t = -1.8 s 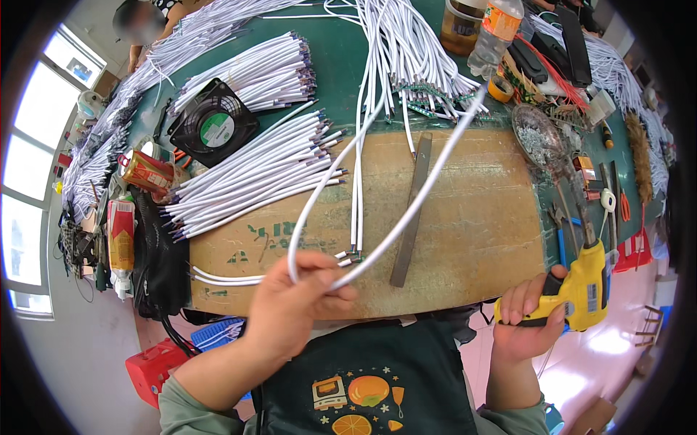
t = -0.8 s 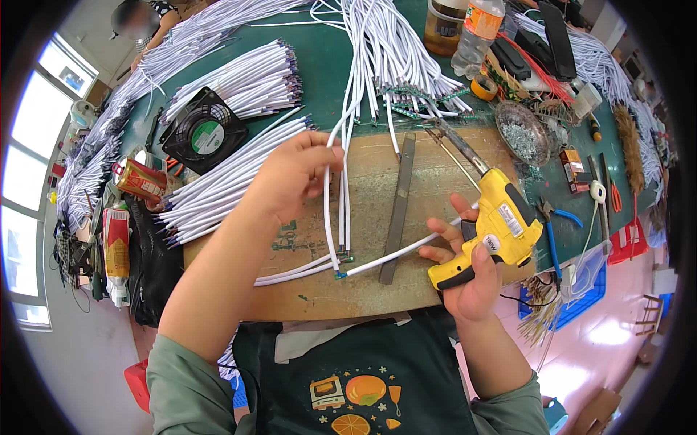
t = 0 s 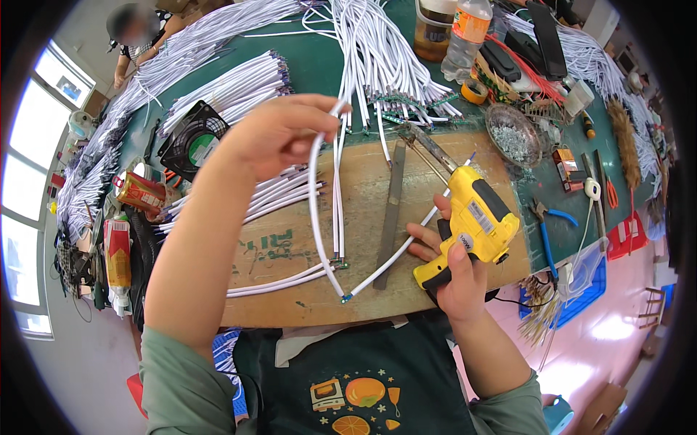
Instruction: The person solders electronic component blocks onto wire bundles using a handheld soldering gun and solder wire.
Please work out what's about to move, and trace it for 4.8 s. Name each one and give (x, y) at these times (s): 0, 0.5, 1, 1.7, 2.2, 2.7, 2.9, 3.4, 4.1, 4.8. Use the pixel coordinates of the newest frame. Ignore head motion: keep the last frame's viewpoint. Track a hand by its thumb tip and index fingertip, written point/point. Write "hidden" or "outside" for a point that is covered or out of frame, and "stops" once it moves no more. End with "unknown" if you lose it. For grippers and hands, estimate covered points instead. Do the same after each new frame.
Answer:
yellow soldering gun: (475, 209) (483, 215) (517, 224) (529, 234) (475, 260) (446, 268) (441, 277) (441, 254) (446, 252) (475, 295)
white cable assembly with small green circuit board: (345, 298) (312, 245) (350, 265) (350, 265) (350, 265) (350, 265) (350, 265) (354, 264) (367, 264) (370, 269)
short white wire: hidden hidden (305, 185) (238, 152) (379, 311) (373, 307) (345, 283) (334, 277) (342, 273) (338, 269)
left hand: (331, 124)/(343, 111) (292, 62)/(291, 38) (307, 189)/(304, 177) (224, 181)/(225, 154) (375, 322)/(378, 315) (373, 317)/(374, 308) (346, 297)/(345, 287) (344, 283)/(344, 269) (354, 277)/(355, 268) (355, 273)/(357, 269)
right hand: (458, 243)/(448, 204) (465, 246)/(454, 209) (505, 251)/(487, 214) (517, 261)/(500, 224) (417, 306)/(427, 270) (392, 315)/(398, 269) (390, 312)/(394, 305) (399, 305)/(406, 248) (407, 307)/(416, 243) (436, 338)/(428, 306)

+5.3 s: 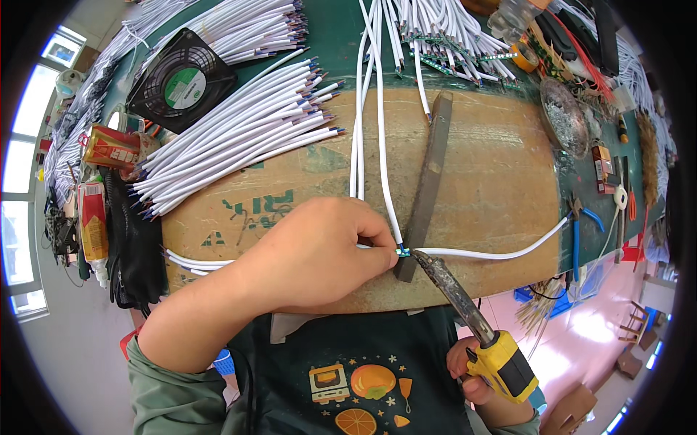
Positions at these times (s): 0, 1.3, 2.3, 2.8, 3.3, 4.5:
yellow soldering gun: (500, 357) (495, 348) (535, 324) (552, 258) (498, 225) (475, 244)
white cable assembly with small green circuit board: (403, 251) hidden (401, 266) (417, 235) (415, 235) (410, 235)
short white wire: (365, 247) hidden (254, 250) hidden hidden (368, 241)
right hand: (455, 385)/(461, 368) (455, 377)/(458, 363) (495, 368)/(501, 299) (499, 328)/(494, 240) (472, 291)/(461, 211) (437, 304)/(442, 230)

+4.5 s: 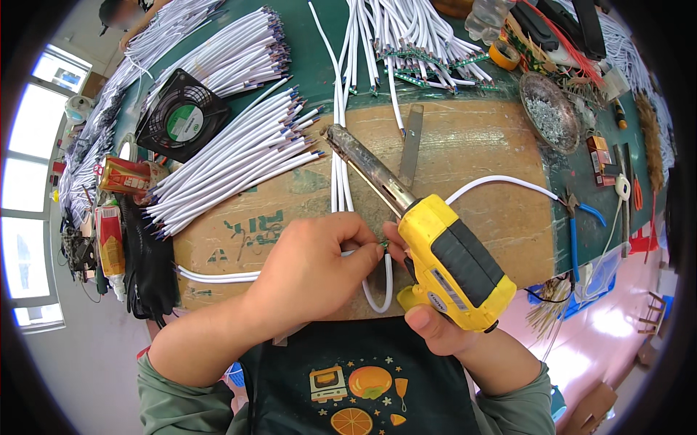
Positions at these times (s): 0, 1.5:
yellow soldering gun: (444, 252) (495, 327)
right hand: (406, 310)/(412, 241) (473, 363)/(463, 356)

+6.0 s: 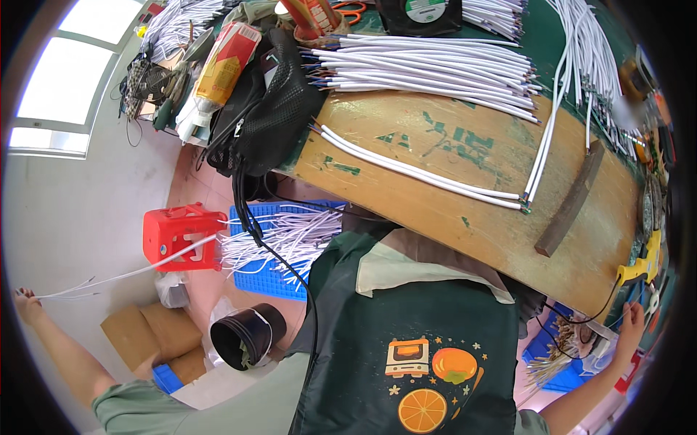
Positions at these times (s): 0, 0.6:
right hand: (627, 307)/(627, 306) (637, 353)/(638, 348)

